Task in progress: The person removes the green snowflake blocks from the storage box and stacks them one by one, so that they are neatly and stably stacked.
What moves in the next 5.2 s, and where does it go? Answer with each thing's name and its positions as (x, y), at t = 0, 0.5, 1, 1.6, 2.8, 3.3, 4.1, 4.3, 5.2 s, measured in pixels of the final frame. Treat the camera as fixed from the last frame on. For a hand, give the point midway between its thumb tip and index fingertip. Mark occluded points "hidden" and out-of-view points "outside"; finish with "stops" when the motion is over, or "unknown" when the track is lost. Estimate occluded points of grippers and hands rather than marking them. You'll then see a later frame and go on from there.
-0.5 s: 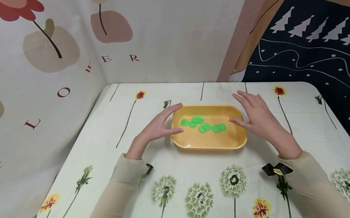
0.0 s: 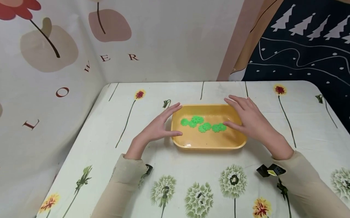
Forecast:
green snowflake block: (207, 126) (207, 126) (207, 126) (207, 126) (207, 128) (205, 128) (204, 125) (204, 124) (212, 116)
right hand: (220, 111) (212, 114) (205, 120) (197, 123) (201, 129) (200, 129) (198, 125) (198, 124) (210, 116)

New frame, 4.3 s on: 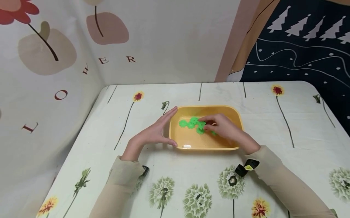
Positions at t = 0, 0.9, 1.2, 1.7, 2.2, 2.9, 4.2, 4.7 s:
green snowflake block: (202, 125) (210, 117) (216, 114) (230, 108) (241, 107) (250, 109) (252, 118) (253, 118)
right hand: (197, 125) (208, 117) (215, 112) (229, 106) (242, 105) (250, 107) (252, 114) (256, 113)

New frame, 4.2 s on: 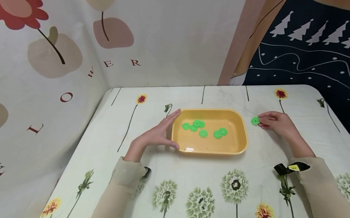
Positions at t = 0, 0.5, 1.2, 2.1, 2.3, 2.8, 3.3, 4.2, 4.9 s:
right hand: (255, 117) (259, 117) (261, 114) (259, 111) (258, 112) (255, 112) (251, 113) (238, 111) (228, 112)

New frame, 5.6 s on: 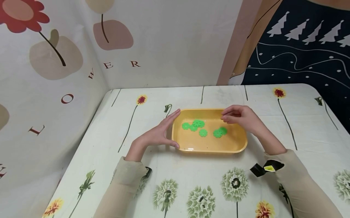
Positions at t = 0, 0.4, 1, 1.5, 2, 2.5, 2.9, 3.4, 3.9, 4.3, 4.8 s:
right hand: (218, 116) (212, 119) (203, 124) (201, 128) (199, 133) stops

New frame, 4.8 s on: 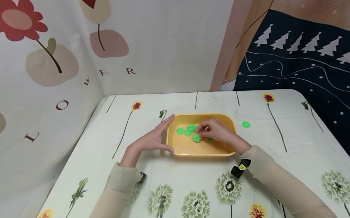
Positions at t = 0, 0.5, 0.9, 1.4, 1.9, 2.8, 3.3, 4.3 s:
green snowflake block: (197, 138) (196, 136) (199, 130) (209, 123) (225, 118) (242, 117) (246, 121) (246, 124)
right hand: (193, 135) (193, 133) (196, 128) (207, 120) (224, 114) (243, 114) (246, 118) (246, 121)

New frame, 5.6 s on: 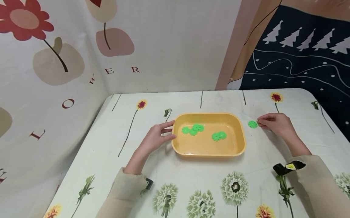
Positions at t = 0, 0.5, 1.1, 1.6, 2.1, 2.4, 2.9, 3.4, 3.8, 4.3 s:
right hand: (254, 121) (248, 124) (248, 125) (251, 120) (253, 114) (250, 112) (243, 111) (238, 111) (232, 111) (226, 111)

